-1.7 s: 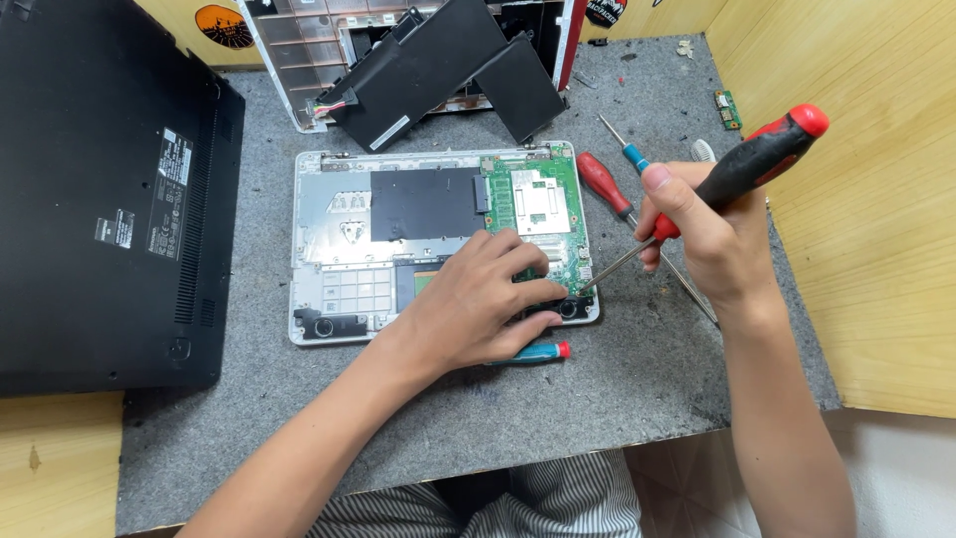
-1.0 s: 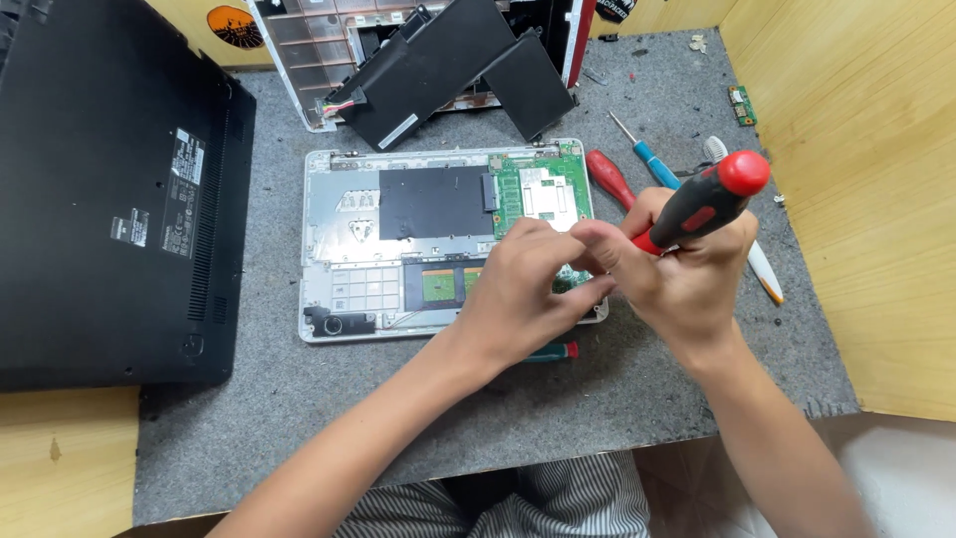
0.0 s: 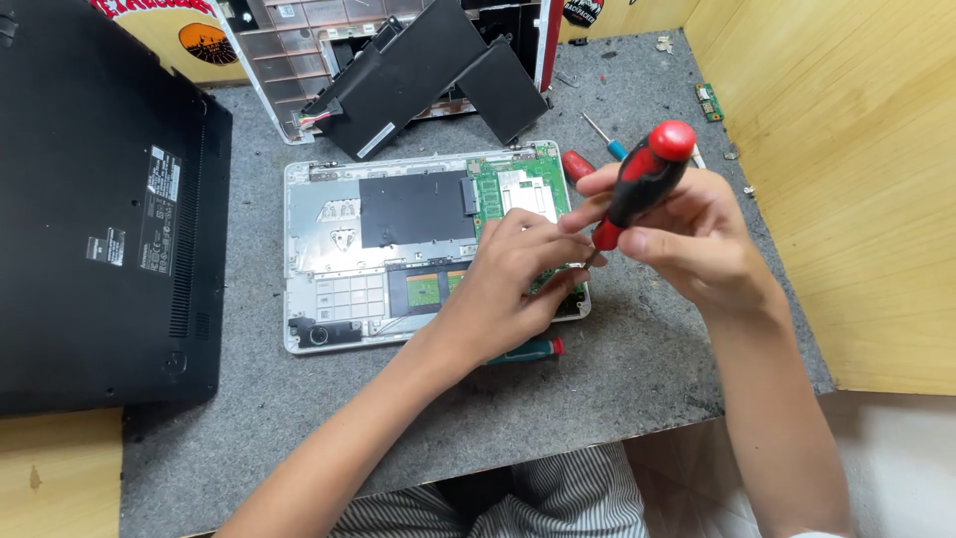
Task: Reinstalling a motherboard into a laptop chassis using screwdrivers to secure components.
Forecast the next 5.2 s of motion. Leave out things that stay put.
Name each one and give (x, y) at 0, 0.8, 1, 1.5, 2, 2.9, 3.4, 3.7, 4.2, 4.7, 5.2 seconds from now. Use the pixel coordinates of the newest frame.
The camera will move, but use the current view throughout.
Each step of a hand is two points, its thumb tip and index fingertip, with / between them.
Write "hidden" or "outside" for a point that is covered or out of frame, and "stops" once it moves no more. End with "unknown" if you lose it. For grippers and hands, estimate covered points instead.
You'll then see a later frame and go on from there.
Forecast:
large red and black screwdriver: (633, 191) (645, 200) (622, 188) (602, 197) (657, 230) (681, 132) (659, 148) (675, 144) (711, 165) (687, 195) (695, 190)
left hand: (581, 279)/(594, 265) (590, 288)/(576, 278) (583, 282)/(590, 277) (582, 290)/(588, 283) (570, 286)/(590, 280) (211, 209)/(229, 192) (258, 406)/(256, 397) (322, 357)/(328, 367) (488, 226)/(494, 265) (480, 232)/(479, 272) (484, 235)/(487, 274)
right hand: (623, 242)/(586, 187) (578, 275)/(593, 239) (597, 255)/(565, 215) (612, 249)/(569, 219) (630, 284)/(609, 241) (658, 137)/(658, 129) (638, 163)/(636, 148) (646, 154)/(647, 141) (673, 162)/(699, 144) (650, 192)/(679, 174) (659, 186)/(686, 172)

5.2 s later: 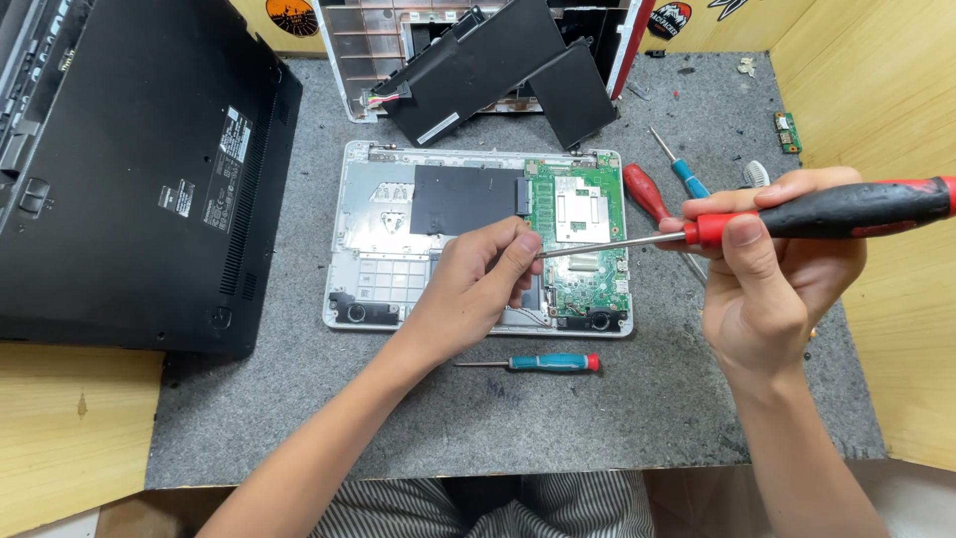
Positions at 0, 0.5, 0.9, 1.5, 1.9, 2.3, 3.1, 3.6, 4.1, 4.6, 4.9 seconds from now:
large red and black screwdriver: (774, 223) (743, 279) (759, 263) (753, 270) (752, 263) (748, 258) (744, 244) (757, 234) (759, 220) stops
left hand: (536, 238)/(533, 278) (528, 231)/(523, 273) (524, 224)/(521, 266) (526, 227)/(524, 265) (525, 227)/(530, 260) (522, 227)/(524, 259) (518, 221)/(535, 251) (525, 243)/(548, 234) (531, 241)/(549, 228) (533, 231)/(543, 213) (530, 236)/(541, 219)
right hand: (734, 213)/(766, 202) (699, 284)/(747, 253) (726, 262)/(768, 233) (713, 270)/(761, 240) (713, 265)/(761, 234) (711, 259)/(753, 232) (710, 239)/(748, 222) (739, 222)/(766, 214) (748, 204)/(763, 200) (745, 199)/(758, 197) (743, 199)/(758, 193)

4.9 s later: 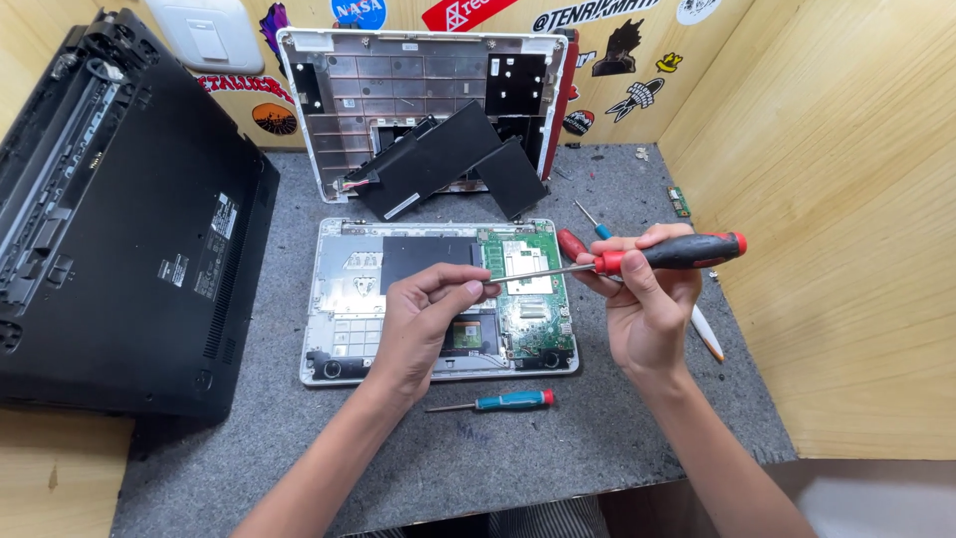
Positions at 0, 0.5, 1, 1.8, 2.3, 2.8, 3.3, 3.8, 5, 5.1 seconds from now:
large red and black screwdriver: (648, 257) (650, 268) (650, 268) (650, 278) (650, 290) (656, 282) (658, 274) stops
left hand: (484, 285)/(492, 272) (479, 274)/(490, 266) (476, 274)/(490, 266) (474, 272)/(488, 264) (472, 273)/(486, 264) (477, 276)/(485, 254) (477, 282)/(482, 258) (472, 282)/(484, 270) (484, 285)/(487, 279) (483, 285)/(487, 278)
right hand: (637, 247)/(648, 243) (644, 256)/(660, 253) (646, 256)/(658, 252) (635, 270)/(653, 265) (632, 284)/(654, 276) (646, 275)/(664, 267) (651, 263)/(664, 258) (643, 265)/(657, 260) (648, 267)/(668, 256) (646, 269)/(668, 257)

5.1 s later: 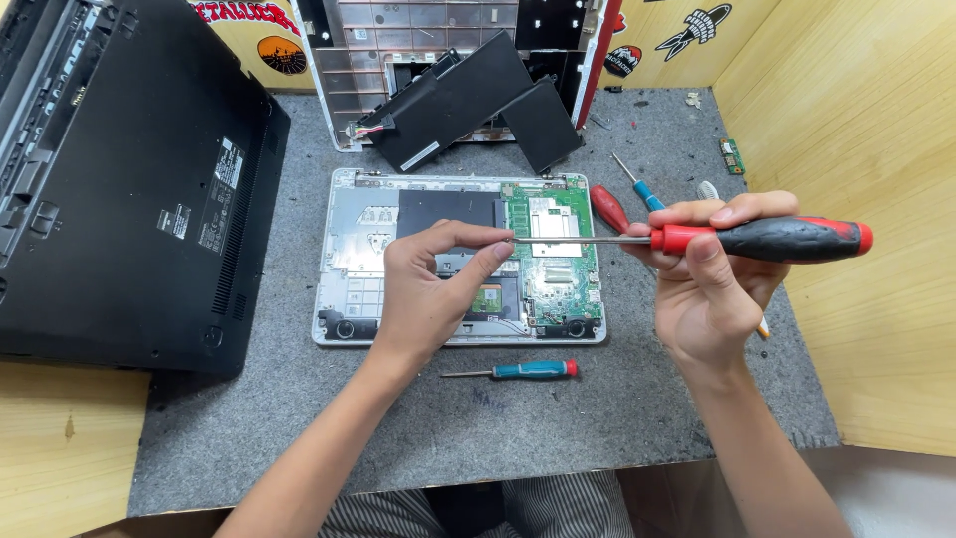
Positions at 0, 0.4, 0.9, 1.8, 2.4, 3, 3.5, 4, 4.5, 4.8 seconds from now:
large red and black screwdriver: (717, 241) (716, 241) (718, 245) (753, 197) (733, 202) (726, 204) (720, 205) (721, 208) (721, 208) (750, 201)
tiny screw: (514, 241) (515, 240) (513, 242) (599, 235) (589, 244) (588, 245) (588, 240) (589, 242) (589, 244) (583, 232)
left hand: (506, 247)/(510, 240) (509, 249)/(511, 241) (508, 250)/(511, 244) (583, 372)/(584, 272) (579, 360)/(578, 284) (579, 361)/(577, 284) (571, 337)/(571, 280) (562, 315)/(566, 278) (558, 279)/(563, 265) (575, 246)/(587, 214)
right hand: (699, 235)/(726, 222) (701, 234)/(725, 221) (700, 243)/(727, 226) (721, 183)/(747, 181) (700, 190)/(722, 187) (693, 193)/(715, 189) (686, 192)/(708, 192) (687, 195)/(711, 192) (688, 196)/(710, 195) (724, 189)/(741, 187)

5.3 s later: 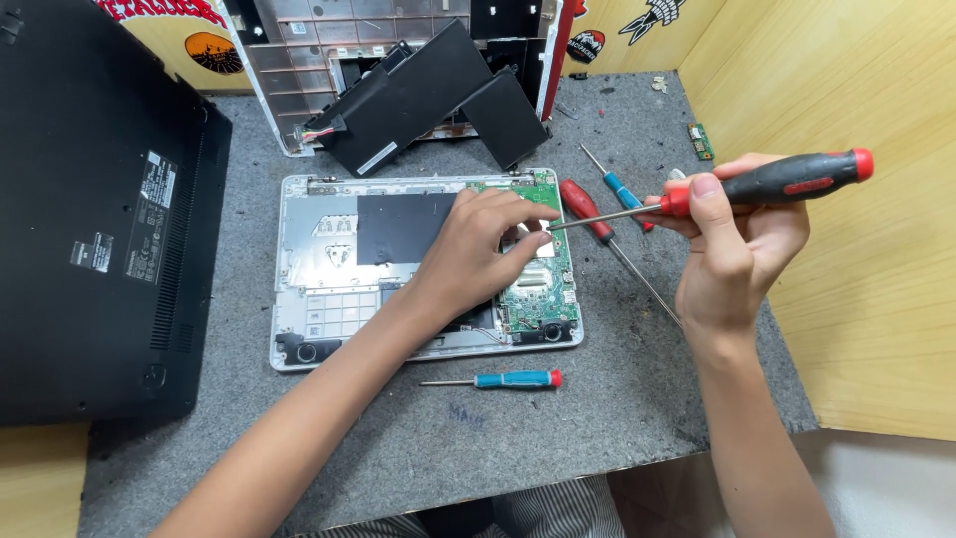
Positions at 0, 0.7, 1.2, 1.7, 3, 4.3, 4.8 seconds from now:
large red and black screwdriver: (727, 191) (731, 194) (723, 197) (726, 194) (698, 196) (756, 188) (746, 191)
tiny screw: (550, 229) (551, 231) (549, 232) (553, 230) (558, 243) (584, 224) (581, 228)
left hand: (547, 236)/(559, 222) (550, 240)/(539, 245) (551, 242)/(539, 244) (554, 247)/(548, 234) (553, 257)/(556, 247) (468, 270)/(475, 197) (475, 242)/(480, 203)
right hand: (701, 178)/(716, 174) (701, 183)/(721, 176) (695, 185)/(715, 179) (699, 181)/(717, 178) (668, 182)/(688, 179) (725, 177)/(741, 175) (717, 179)/(734, 179)

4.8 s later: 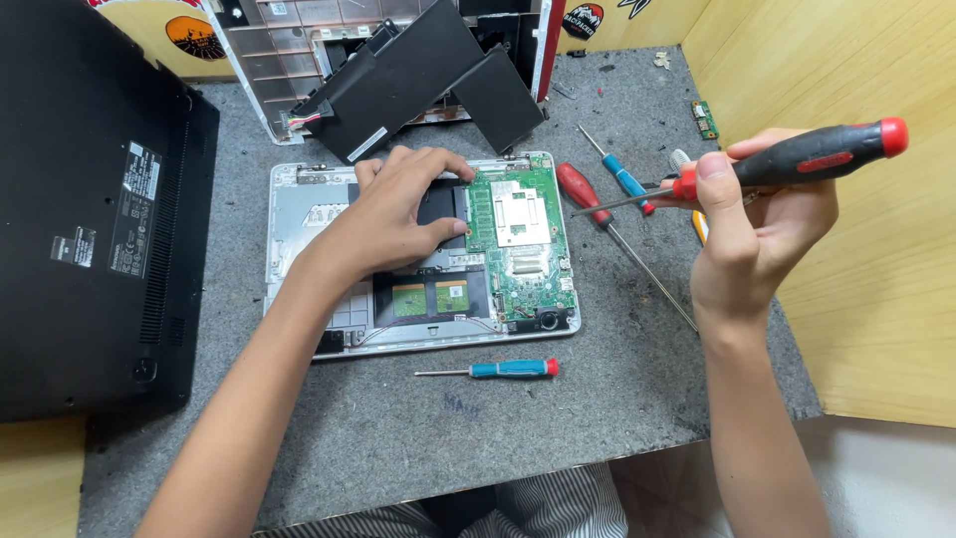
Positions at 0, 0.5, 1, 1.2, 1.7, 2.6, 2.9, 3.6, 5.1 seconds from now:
large red and black screwdriver: (745, 172) (727, 177) (733, 184) (712, 193) (710, 192) (689, 208) (682, 211) (698, 208) (698, 206)
tiny screw: (574, 214) (562, 219) (543, 209) (534, 218) (531, 225) stops
left hand: (467, 230)/(471, 189) (475, 232)/(469, 188) (549, 239)/(541, 224) (538, 229)/(535, 234) (533, 233)/(535, 230) (528, 232)/(523, 240) (528, 234)/(519, 243) (532, 234)/(524, 235) (537, 240)/(530, 232)
right hand: (715, 160)/(733, 159) (693, 164)/(713, 161) (699, 167)/(728, 159) (680, 175)/(704, 171) (679, 175)/(701, 172) (650, 193)/(673, 191) (639, 198)/(665, 196) (662, 192)/(693, 189) (660, 193)/(695, 185)

